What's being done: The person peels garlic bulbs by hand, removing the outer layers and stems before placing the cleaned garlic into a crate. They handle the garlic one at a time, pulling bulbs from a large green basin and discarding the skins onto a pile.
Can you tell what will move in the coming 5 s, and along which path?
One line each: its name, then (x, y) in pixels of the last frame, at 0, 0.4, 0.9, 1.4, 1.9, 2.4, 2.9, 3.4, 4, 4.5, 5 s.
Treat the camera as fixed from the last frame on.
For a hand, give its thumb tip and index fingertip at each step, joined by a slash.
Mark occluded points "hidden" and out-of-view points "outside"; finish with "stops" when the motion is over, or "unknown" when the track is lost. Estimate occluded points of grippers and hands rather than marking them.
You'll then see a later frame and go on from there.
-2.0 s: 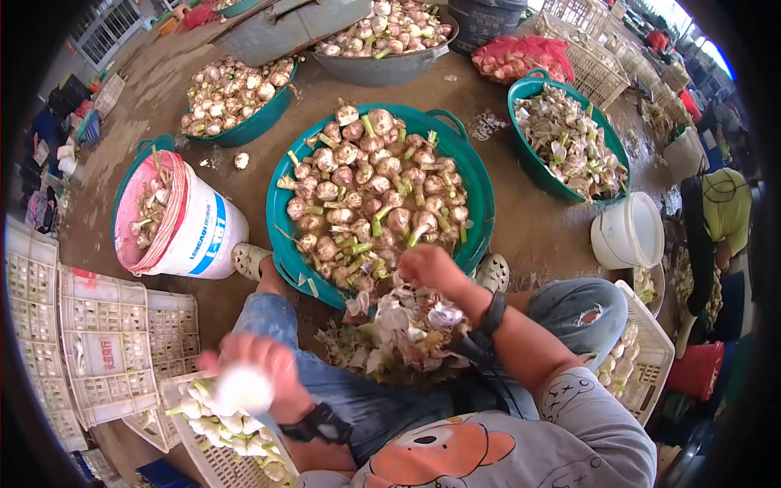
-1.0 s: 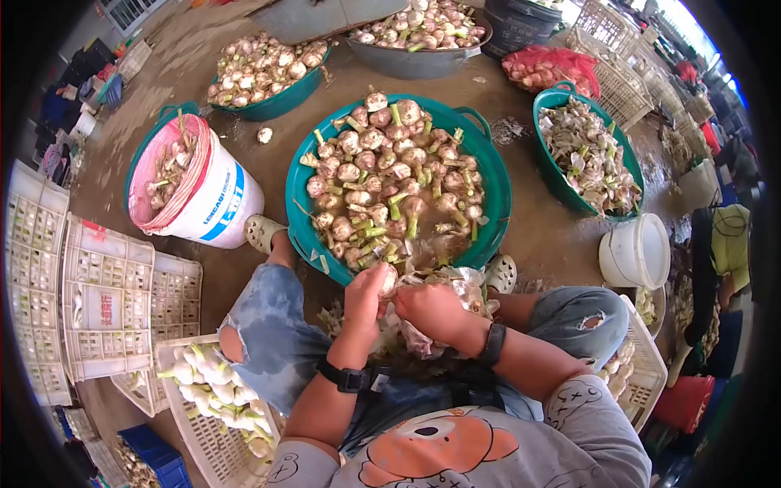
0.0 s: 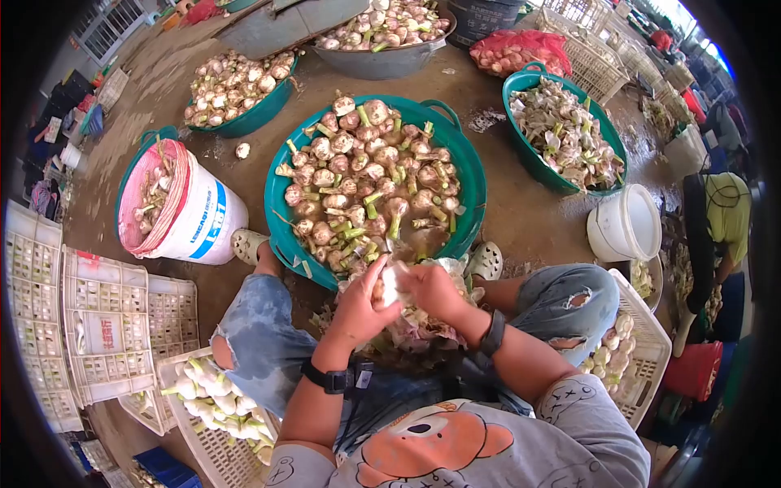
garlic bulb: (388, 285) (355, 262) (357, 274) (251, 319) hidden hidden hidden hidden hidden hidden hidden
garlic bulb: hidden hidden hidden hidden (413, 238) (358, 277) (365, 286) (362, 270) (350, 279) (344, 276) (351, 272)
left hand: (397, 298)/(391, 268) (335, 267)/(340, 261) (333, 266)/(340, 281) (249, 294)/(262, 290) (341, 253)/(340, 248) (364, 268)/(366, 260) (358, 267)/(366, 249) (368, 275)/(365, 258) (316, 265)/(341, 269) (307, 263)/(315, 283) (356, 279)/(346, 298)
right hand: (400, 280)/(402, 283) (415, 306)/(400, 302) (395, 299)/(407, 296) (438, 287)/(446, 287) (409, 224)/(413, 217) (376, 295)/(385, 294) (381, 285)/(382, 287) (399, 270)/(389, 271) (448, 293)/(456, 287) (424, 294)/(420, 296) (374, 278)/(383, 282)

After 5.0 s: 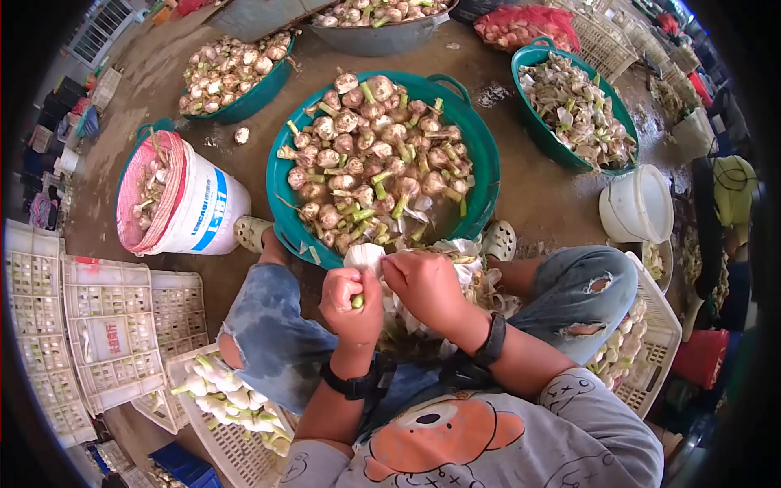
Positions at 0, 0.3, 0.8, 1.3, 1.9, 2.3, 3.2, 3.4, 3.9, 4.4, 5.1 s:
garlic bulb: (364, 261) (360, 263) (181, 413) hidden hidden hidden hidden hidden hidden hidden hidden
garlic bulb: hidden hidden hidden (372, 247) (380, 261) (399, 251) (327, 259) (281, 288) hidden hidden hidden
garlic bulb: hidden hidden hidden hidden hidden hidden hidden hidden (395, 217) (381, 268) (396, 278)
left hand: (370, 269)/(360, 289) (334, 264)/(332, 274) (213, 303)/(232, 283) (357, 233)/(377, 234) (364, 247)/(372, 230) (404, 279)/(406, 245) (307, 254)/(325, 250) (261, 278)/(280, 259) (345, 238)/(362, 239) (379, 248)/(387, 249) (413, 290)/(374, 232)
right hand: (389, 266)/(399, 270) (464, 233)/(463, 233) (436, 200)/(447, 195) (390, 249)/(397, 252) (399, 256)/(393, 274) (420, 238)/(407, 249) (420, 267)/(432, 266) (422, 256)/(436, 252) (407, 217)/(410, 233) (397, 262)/(395, 280) (414, 277)/(415, 273)

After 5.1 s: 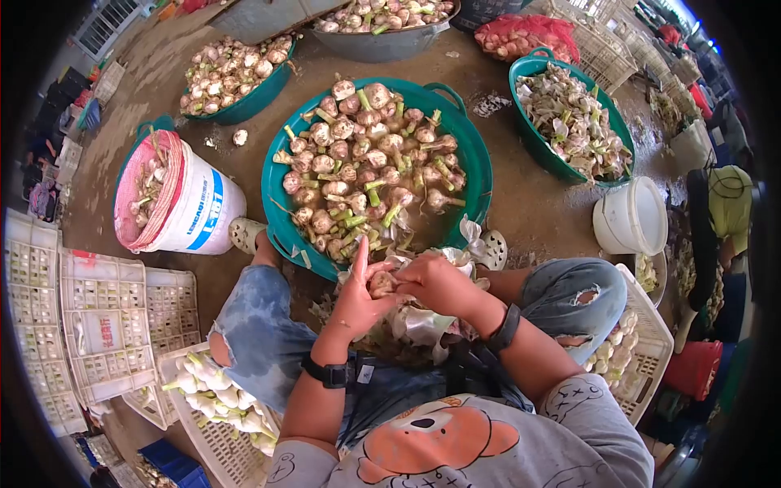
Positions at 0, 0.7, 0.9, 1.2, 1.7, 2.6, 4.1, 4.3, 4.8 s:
garlic bulb: (382, 284) (398, 278) (394, 269) (364, 254) (390, 262) hidden hidden hidden hidden
garlic bulb: hidden hidden hidden hidden hidden (390, 229) (357, 252) (356, 257) (380, 259)
left hand: (399, 296)/(362, 239) (398, 296)/(406, 266) (392, 279)/(391, 270) (355, 268)/(350, 263) (375, 273)/(365, 273) (351, 242)/(365, 244) (336, 254)/(342, 250) (339, 256)/(339, 255) (388, 280)/(375, 276)
right hand: (399, 284)/(401, 281) (406, 275)/(400, 282) (422, 257)/(414, 268) (472, 255)/(476, 249) (435, 263)/(443, 266) (408, 236)/(404, 236) (428, 317)/(418, 310) (455, 268)/(457, 261) (405, 273)/(406, 274)

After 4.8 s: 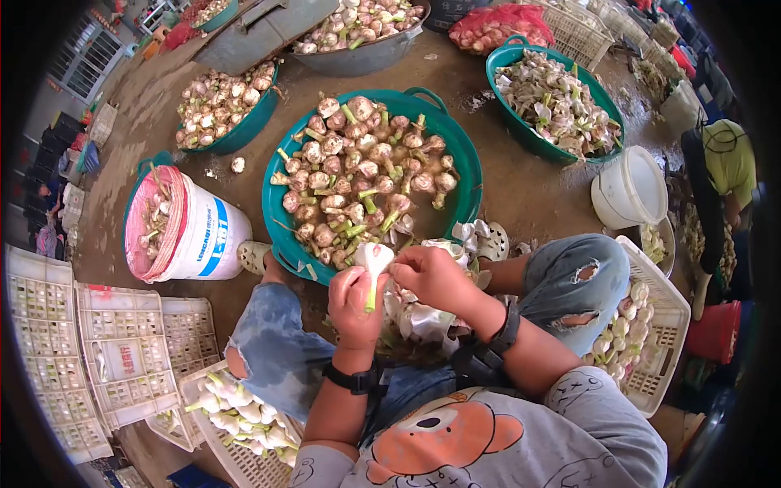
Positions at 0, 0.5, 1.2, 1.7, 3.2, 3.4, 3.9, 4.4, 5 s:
garlic bulb: (373, 260) (391, 275) (399, 301) (403, 299) hidden hidden hidden hidden hidden
garlic bulb: hidden hidden hidden hidden hidden hidden (370, 260) (396, 283) (393, 295)
left hand: (383, 279)/(369, 276) (391, 283)/(372, 286) (398, 311)/(380, 323) (381, 302)/(383, 313) (314, 260)/(314, 260) (348, 257)/(344, 259) (360, 258)/(375, 265) (406, 275)/(380, 254) (372, 285)/(384, 288)
right hand: (398, 270)/(401, 272) (440, 271)/(442, 274) (450, 299)/(448, 289) (451, 294)/(455, 296) (386, 249)/(389, 251) (397, 254)/(391, 245) (378, 266)/(375, 258) (406, 306)/(408, 303) (406, 290)/(399, 308)

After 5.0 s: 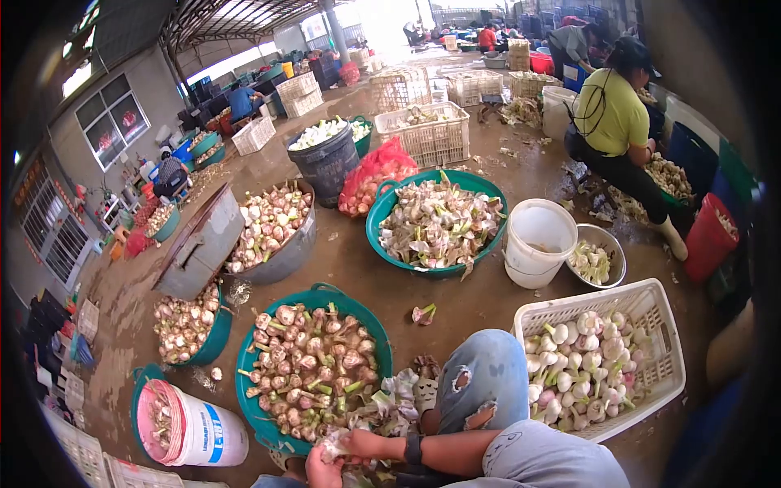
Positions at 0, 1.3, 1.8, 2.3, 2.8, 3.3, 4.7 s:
garlic bulb: (334, 447) (321, 438) (281, 461) hidden hidden hidden hidden
garlic bulb: hidden hidden hidden hidden (322, 436) (335, 444) (289, 434)
left hand: (315, 444)/(326, 444) (324, 453)/(323, 449) (268, 459)/(281, 458) (258, 453)/(282, 448) (296, 436)/(312, 434) (316, 441)/(328, 438) (285, 446)/(285, 445)
right hand: (341, 441)/(343, 454) (327, 431)/(330, 439) (340, 399)/(322, 403) (361, 370)/(365, 365) (331, 445)/(329, 439) (340, 437)/(348, 450) (374, 465)/(373, 459)

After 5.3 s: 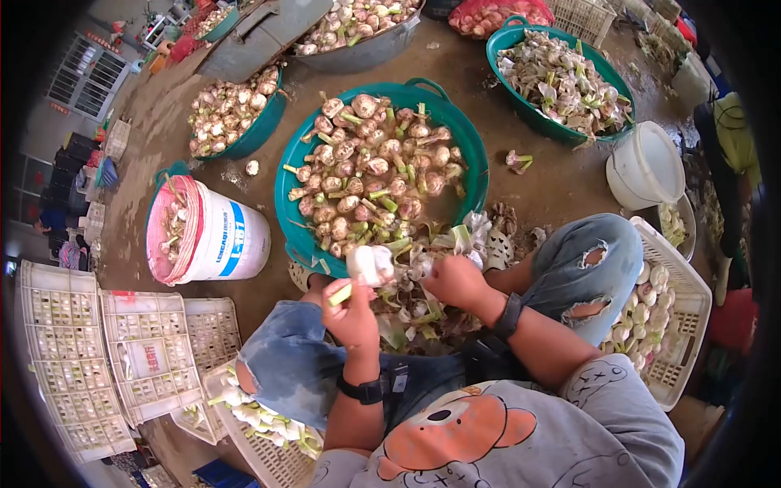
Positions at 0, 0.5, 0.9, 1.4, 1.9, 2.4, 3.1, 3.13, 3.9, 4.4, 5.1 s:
garlic bulb: (369, 266) (380, 278) (347, 285) (353, 288) (356, 285) (230, 388) hidden hidden hidden hidden hidden
garlic bulb: hidden hidden hidden hidden hidden hidden (362, 264) (363, 268) (385, 283) (403, 293) (360, 267)
left hand: (361, 280)/(353, 281) (369, 285)/(361, 292) (329, 286)/(340, 286) (331, 280)/(347, 278) (340, 292)/(343, 302) (232, 358)/(240, 352) (367, 255)/(350, 243) (363, 258)/(350, 247) (407, 265)/(408, 254) (408, 308)/(407, 271) (355, 286)/(343, 282)
right hand: (426, 279)/(437, 282) (397, 275)/(408, 289) (443, 295)/(455, 289) (399, 260)/(417, 294) (384, 287)/(395, 287) (377, 265)/(386, 257) (374, 245)/(384, 218) (376, 251)/(380, 227) (403, 302)/(398, 284) (424, 286)/(416, 283) (424, 269)/(432, 263)

